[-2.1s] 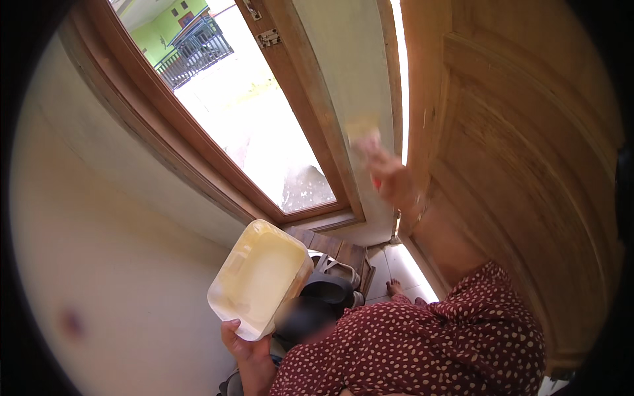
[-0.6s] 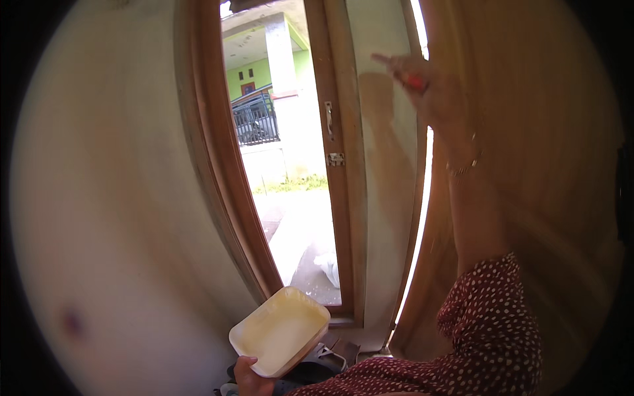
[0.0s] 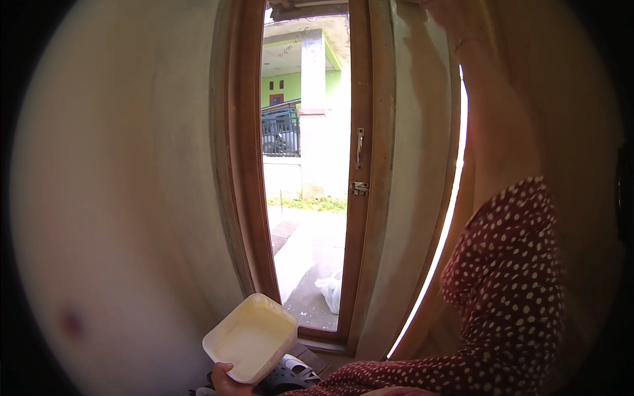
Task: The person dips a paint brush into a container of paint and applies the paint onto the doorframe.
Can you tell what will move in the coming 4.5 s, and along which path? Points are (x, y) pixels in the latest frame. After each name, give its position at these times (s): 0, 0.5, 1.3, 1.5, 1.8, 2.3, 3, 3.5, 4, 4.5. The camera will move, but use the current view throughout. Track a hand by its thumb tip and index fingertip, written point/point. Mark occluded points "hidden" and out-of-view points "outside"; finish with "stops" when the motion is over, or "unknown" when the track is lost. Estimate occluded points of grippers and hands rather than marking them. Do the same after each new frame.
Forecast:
white rectangular paint container: (251, 339) (253, 331) (251, 330) (248, 331) (248, 327) (245, 321) (241, 303) (244, 301) (247, 298) (253, 320)
paint brush with red-tipped handle: (414, 2) (410, 14) (404, 31) (403, 36) (408, 21) outside hidden hidden (376, 45) hidden
left hand: (227, 362)/(237, 345) (231, 351)/(240, 337) (231, 350)/(242, 336) (230, 351)/(239, 336) (229, 348)/(235, 335) (229, 341)/(233, 329) (224, 325)/(227, 310) (228, 321)/(233, 304) (229, 318)/(236, 303) (229, 342)/(234, 323)
right hand: outside (412, 5)/(404, 2) outside (421, 21)/(420, 18) outside outside outside outside (389, 44)/(383, 44) (390, 38)/(383, 36)

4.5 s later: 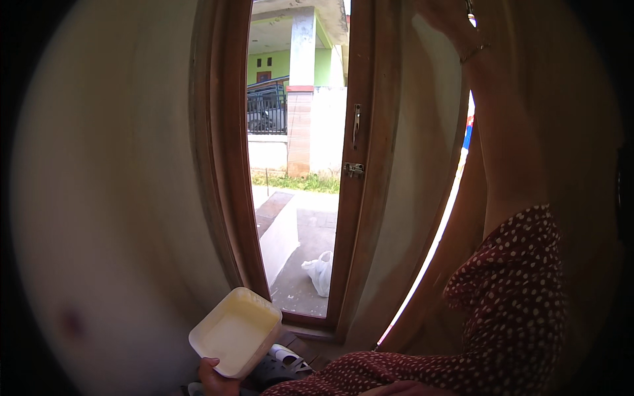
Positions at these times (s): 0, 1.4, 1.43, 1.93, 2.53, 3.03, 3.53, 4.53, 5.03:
white rectangular paint container: (236, 333) (227, 358) (230, 355) (234, 354) (238, 354) (237, 351) (266, 348) (311, 330) (304, 334)
paint brush with red-tipped handle: hidden (428, 126) (417, 157) (234, 348) (243, 337) (277, 332) (364, 282) (400, 280) (415, 278)
left hand: (210, 361)/(214, 334) (199, 381)/(204, 359) (199, 378)/(204, 357) (215, 363)/(222, 350) (219, 364)/(226, 349) (215, 367)/(222, 348) (237, 373)/(241, 347) (287, 355)/(284, 333) (281, 356)/(278, 335)
right hand: outside (401, 119)/(404, 113) (384, 149)/(388, 142) (234, 354)/(237, 347) (243, 330)/(247, 329) (298, 320)/(292, 324) (404, 281)/(395, 281) (483, 117)/(484, 119) (413, 280)/(415, 279)

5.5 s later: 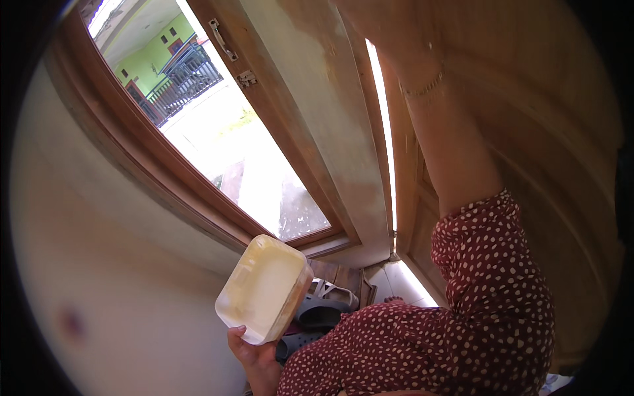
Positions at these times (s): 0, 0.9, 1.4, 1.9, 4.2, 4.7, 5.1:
white rectangular paint container: (263, 289) (250, 320) (238, 326) (241, 331) (227, 335) (224, 336) (227, 318)
paint brush with red-tipped handle: (337, 148) (256, 12) (313, 182) (204, 38) hidden hidden hidden
left hand: (239, 326)/(243, 298) (232, 357)/(235, 327) (221, 362)/(223, 332) (226, 365)/(227, 336) (219, 372)/(221, 340) (216, 369)/(220, 340) (218, 353)/(222, 324)
right hand: outside/(332, 2) (254, 8)/(264, 6) (312, 197)/(302, 189) (222, 34)/(236, 40) unknown

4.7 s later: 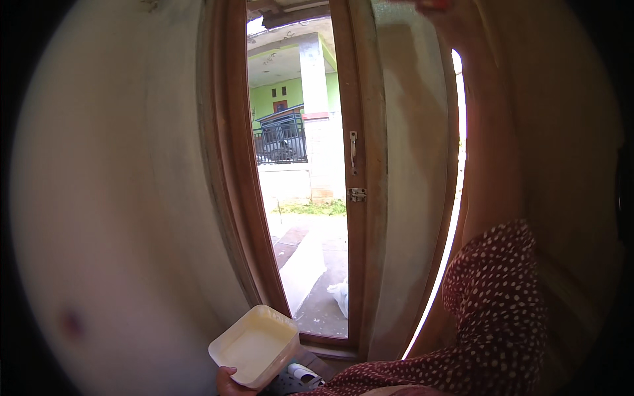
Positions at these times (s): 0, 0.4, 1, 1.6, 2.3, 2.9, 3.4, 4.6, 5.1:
white rectangular paint container: (255, 346) (266, 335) (265, 332) (264, 347) (275, 337) (291, 325) (302, 320) stops
paint brush with red-tipped handle: (419, 4) (420, 63) (425, 151) (416, 244) (398, 284) (388, 303) (396, 255) (390, 316) (408, 248)
left hand: (230, 364)/(243, 348) (242, 354)/(254, 338) (242, 349)/(253, 336) (235, 364)/(248, 346) (248, 357)/(258, 337) (264, 337)/(268, 324) (275, 330)/(279, 319) (280, 329)/(284, 318) (280, 332)/(284, 322)
right hand: (422, 11)/(414, 10) (425, 69)/(420, 62) (405, 11)/(395, 8) (417, 250)/(416, 245) (423, 55)/(416, 50) (387, 314)/(385, 312) (399, 263)/(393, 258) (389, 322)/(386, 318) (402, 245)/(402, 240)

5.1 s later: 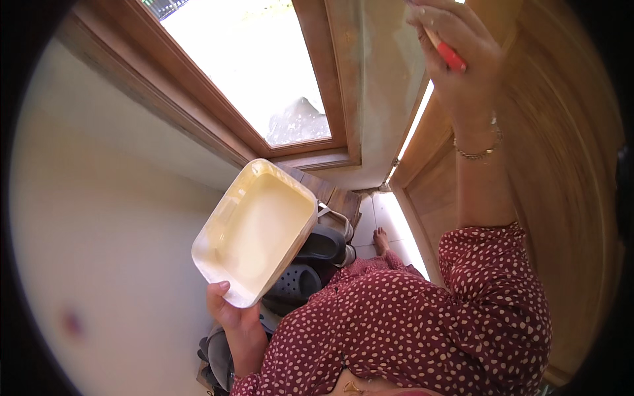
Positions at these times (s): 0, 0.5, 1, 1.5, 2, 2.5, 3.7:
white rectangular paint container: (255, 232) (259, 241) (280, 241) (271, 240) (278, 230) (270, 226) (260, 229)
paint brush with red-tipped handle: (433, 37) (345, 160) (283, 228) (316, 199) (332, 184) (389, 127) (383, 145)
left hand: (224, 284)/(225, 246) (230, 280)/(230, 250) (252, 268)/(260, 236) (244, 274)/(249, 240) (247, 268)/(249, 236) (239, 270)/(241, 236) (231, 277)/(231, 240)
right hand: (412, 28)/(414, 15) (363, 165)/(358, 165) (280, 234)/(280, 226) (334, 173)/(331, 174) (365, 166)/(355, 172) (410, 121)/(405, 119) (383, 157)/(377, 154)

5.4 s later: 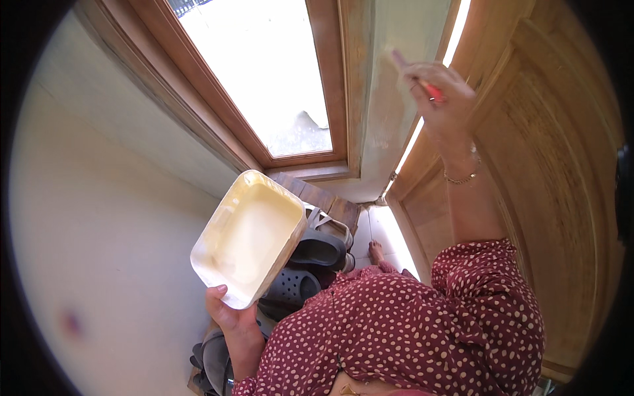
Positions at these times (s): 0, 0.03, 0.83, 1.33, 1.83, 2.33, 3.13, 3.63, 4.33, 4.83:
white rectangular paint container: (249, 239) (248, 239) (243, 248) (241, 251) (236, 252) (238, 250) (241, 251) (235, 256) (236, 244) (243, 243)
paint brush with red-tipped handle: (412, 74) (418, 66) (410, 77) (385, 130) outside (410, 123) (452, 91) (400, 101) (386, 109) (382, 54)
left hand: (221, 287)/(220, 250) (221, 287)/(221, 251) (215, 299)/(215, 258) (215, 302)/(215, 262) (210, 303)/(212, 262) (210, 300)/(212, 261) (212, 309)/(212, 264) (208, 308)/(209, 266) (205, 293)/(207, 256) (216, 290)/(217, 256)
right hand: (409, 78)/(407, 70) (414, 74)/(412, 66) (411, 85)/(409, 74) (385, 141)/(379, 130) outside (416, 120)/(416, 115) (450, 108)/(453, 100) (403, 114)/(399, 111) (389, 132)/(383, 128) (398, 71)/(380, 62)

